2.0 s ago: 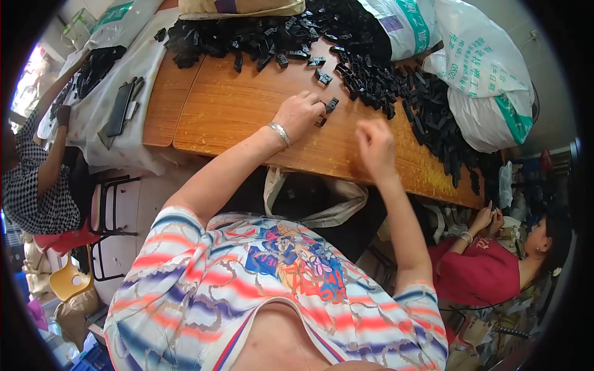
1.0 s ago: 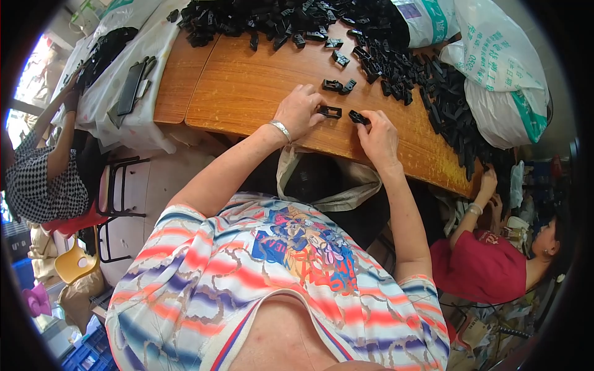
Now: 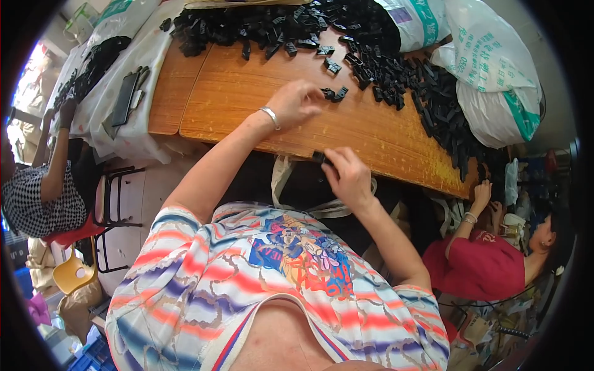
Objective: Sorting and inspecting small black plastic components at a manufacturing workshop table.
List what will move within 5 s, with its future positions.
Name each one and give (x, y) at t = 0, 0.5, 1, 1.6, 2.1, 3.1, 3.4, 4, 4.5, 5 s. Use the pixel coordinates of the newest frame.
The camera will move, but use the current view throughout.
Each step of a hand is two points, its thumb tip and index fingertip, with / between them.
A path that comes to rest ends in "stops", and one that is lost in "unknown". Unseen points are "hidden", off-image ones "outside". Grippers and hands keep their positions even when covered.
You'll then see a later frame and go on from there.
black plastic housing: (328, 94) (330, 100) (329, 112) (327, 118) (321, 115) hidden hidden hidden hidden hidden
black plastic insert: hidden (378, 94) (370, 101) (357, 124) (336, 116) hidden hidden hidden hidden hidden
black plastic housing: (341, 94) (341, 94) (341, 94) (341, 94) (341, 94) (341, 94) (347, 91) (341, 96) (333, 120) (344, 127)
black plastic insert: hidden hidden hidden hidden hidden hidden hidden hidden (380, 104) (349, 132)
left hand: (318, 109)/(319, 95) (325, 104)/(323, 93) (329, 119)/(327, 105) (326, 127)/(326, 111) (319, 121)/(318, 110) (332, 106)/(327, 91) (347, 95)/(337, 91) (335, 107)/(341, 103) (324, 126)/(329, 114) (342, 123)/(337, 120)
right hand: (326, 166)/(329, 151) (378, 101)/(381, 96) (365, 105)/(372, 101) (351, 126)/(362, 121) (328, 120)/(335, 110) (332, 182)/(333, 169) (364, 108)/(362, 98) (363, 99)/(366, 100) (378, 107)/(382, 101) (346, 134)/(348, 121)

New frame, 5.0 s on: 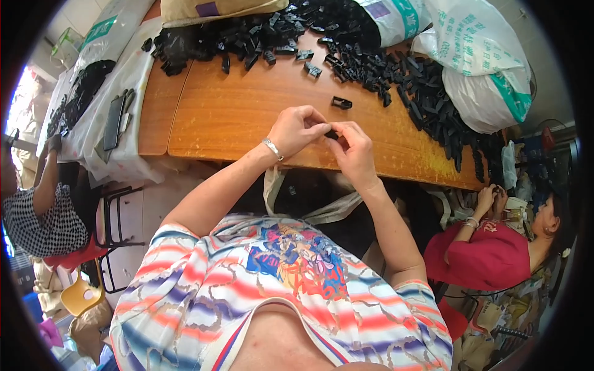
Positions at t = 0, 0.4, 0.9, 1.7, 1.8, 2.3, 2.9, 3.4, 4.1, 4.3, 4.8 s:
black plastic housing: (327, 133) (308, 125) (307, 130) hidden hidden hidden hidden hidden hidden hidden hidden
black plastic housing: (342, 103) (342, 103) (342, 103) (330, 114) (329, 115) (324, 121) (321, 118) (320, 148) hidden hidden hidden
black plastic insert: (333, 135) (320, 123) (312, 133) hidden hidden hidden hidden hidden hidden hidden hidden
black plastic insert: hidden hidden hidden (359, 108) (354, 110) (346, 112) (332, 119) (327, 150) hidden hidden hidden
black plastic insert: hidden hidden hidden (356, 100) (356, 100) (356, 100) (356, 100) (356, 100) (350, 103) (326, 101) (321, 102)
black plastic housing: (313, 70) (313, 70) (313, 70) (313, 70) (313, 70) (313, 70) (313, 70) (313, 70) (317, 100) (310, 101) (312, 101)
left hand: (325, 128)/(321, 124) (303, 132)/(302, 117) (303, 137)/(302, 127) (324, 118)/(326, 109) (323, 119)/(325, 110) (315, 124)/(317, 112) (316, 123)/(316, 113) (310, 115)/(317, 103) (316, 104)/(317, 91) (310, 107)/(308, 93) (309, 109)/(304, 98)
right hand: (331, 138)/(332, 125) (322, 127)/(320, 117) (314, 139)/(314, 128) (364, 111)/(364, 106) (361, 112)/(360, 107) (349, 115)/(350, 108) (329, 123)/(328, 113) (327, 157)/(325, 142) (356, 107)/(355, 99) (331, 106)/(333, 99) (322, 106)/(321, 100)

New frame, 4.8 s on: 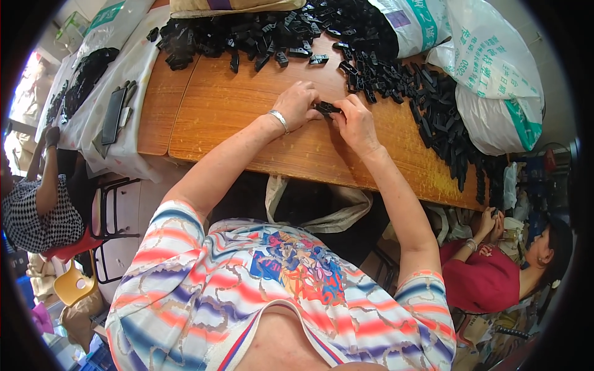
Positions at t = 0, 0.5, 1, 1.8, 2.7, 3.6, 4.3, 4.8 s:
black plastic housing: hidden hidden (354, 86) (335, 94) (331, 120) (339, 178) stops
black plastic insert: hidden hidden (369, 100) (345, 118) hidden hidden hidden hidden
black plastic housing: (318, 59) (318, 59) (318, 59) (318, 59) (318, 59) (334, 90) (328, 89) (334, 152)
black plastic insert: hidden hidden hidden hidden hidden (358, 97) (335, 92) hidden
left hand: (318, 114)/(315, 103) (317, 116)/(315, 105) (341, 84)/(349, 81) (328, 101)/(326, 88) (317, 104)/(323, 99) (325, 86)/(329, 79) (322, 94)/(323, 84) (320, 100)/(330, 95)
right hand: (333, 113)/(332, 106) (329, 119)/(329, 107) (363, 109)/(367, 101) (350, 121)/(351, 105) (336, 118)/(337, 109) (355, 102)/(359, 94) (336, 93)/(334, 85) (343, 104)/(345, 100)

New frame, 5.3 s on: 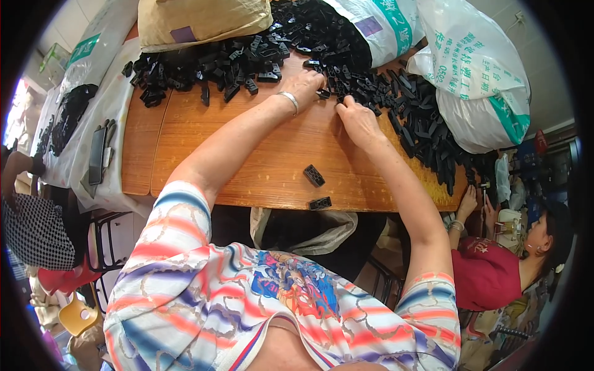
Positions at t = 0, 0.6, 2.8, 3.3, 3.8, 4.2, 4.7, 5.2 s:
black plastic housing: (322, 93) (317, 116) (313, 164) stops
black plastic insert: (341, 100) (336, 122) hidden hidden hidden hidden hidden hidden
black plastic housing: hidden hidden (324, 112) (320, 110) (318, 142) stops
black plastic insert: hidden hidden (337, 112) (325, 113) hidden hidden hidden hidden
black plastic housing: hidden hidden hidden hidden hidden (274, 65) (286, 93) (287, 92)
left hand: (317, 95)/(317, 87) (312, 119)/(313, 108) (317, 108)/(323, 102) (316, 115)/(317, 103) (306, 102)/(313, 95) (272, 78)/(278, 72) (277, 109)/(286, 96) (276, 108)/(286, 94)
right hand: (345, 115)/(342, 112) (337, 125)/(342, 117) (338, 118)/(340, 110) (331, 116)/(328, 108) (333, 114)/(333, 112) (336, 95)/(339, 84) (356, 89)/(365, 81) (369, 80)/(377, 77)

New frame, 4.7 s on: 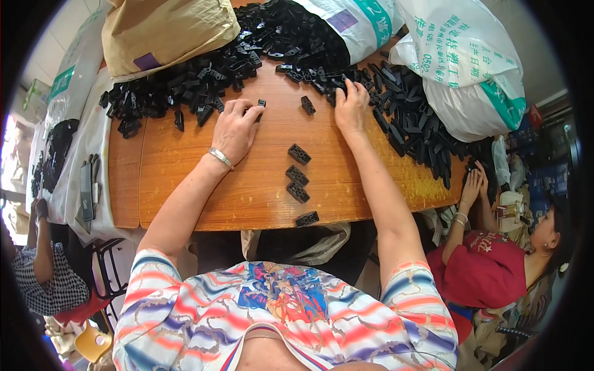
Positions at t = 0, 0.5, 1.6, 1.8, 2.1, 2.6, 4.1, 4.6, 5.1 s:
black plastic housing: (298, 192) (298, 192) (298, 192) (298, 192) (298, 192) (298, 192) (298, 192) (298, 192) (282, 213)
black plastic housing: (297, 176) (297, 176) (297, 176) (297, 176) (297, 176) (297, 176) (297, 176) (297, 176) (280, 203)
black plastic housing: (299, 154) (299, 154) (299, 154) (299, 154) (299, 154) (299, 154) (292, 172) (292, 171) (281, 187)
black plastic housing: (261, 105) (262, 103) (260, 106) hidden hidden hidden (264, 140) stops
left hand: (254, 123)/(261, 108) (253, 121)/(261, 106) (254, 124)/(264, 111) (253, 124)/(263, 110) (256, 126)/(267, 110) (262, 128)/(273, 111) (256, 137)/(267, 122) (255, 132)/(265, 116) (257, 129)/(260, 115)
right hand: (336, 89)/(345, 79) (350, 78)/(357, 73) (335, 72)/(339, 70) (322, 75)/(324, 66) (324, 37)/(339, 23) (331, 24)/(349, 14) (293, 174)/(291, 165) (318, 168)/(309, 159) (285, 210)/(279, 197)

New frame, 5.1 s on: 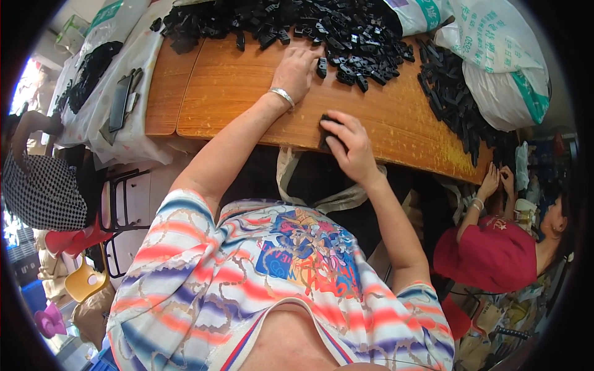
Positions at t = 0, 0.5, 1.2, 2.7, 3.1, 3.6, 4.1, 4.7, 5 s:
black plastic housing: (321, 67) (311, 87) (320, 101) stops
black plastic insert: hidden hidden (350, 102) (353, 106) (353, 106) (352, 107) (351, 101) (350, 117) (350, 119)
left hand: (313, 64)/(318, 53) (310, 93)/(321, 72) (259, 20)/(247, 5) (259, 21)/(252, 7) (246, 14)/outside (261, 20)/(251, 4) (253, 14)/(266, 4) (312, 128)/(327, 104) (316, 132)/(334, 105)
right hand: (331, 139)/(328, 124) (348, 111)/(349, 108) (349, 105)/(354, 96) (350, 105)/(354, 97) (350, 106)/(354, 98) (349, 106)/(352, 97) (348, 102)/(352, 92) (347, 120)/(352, 110) (347, 123)/(352, 113)

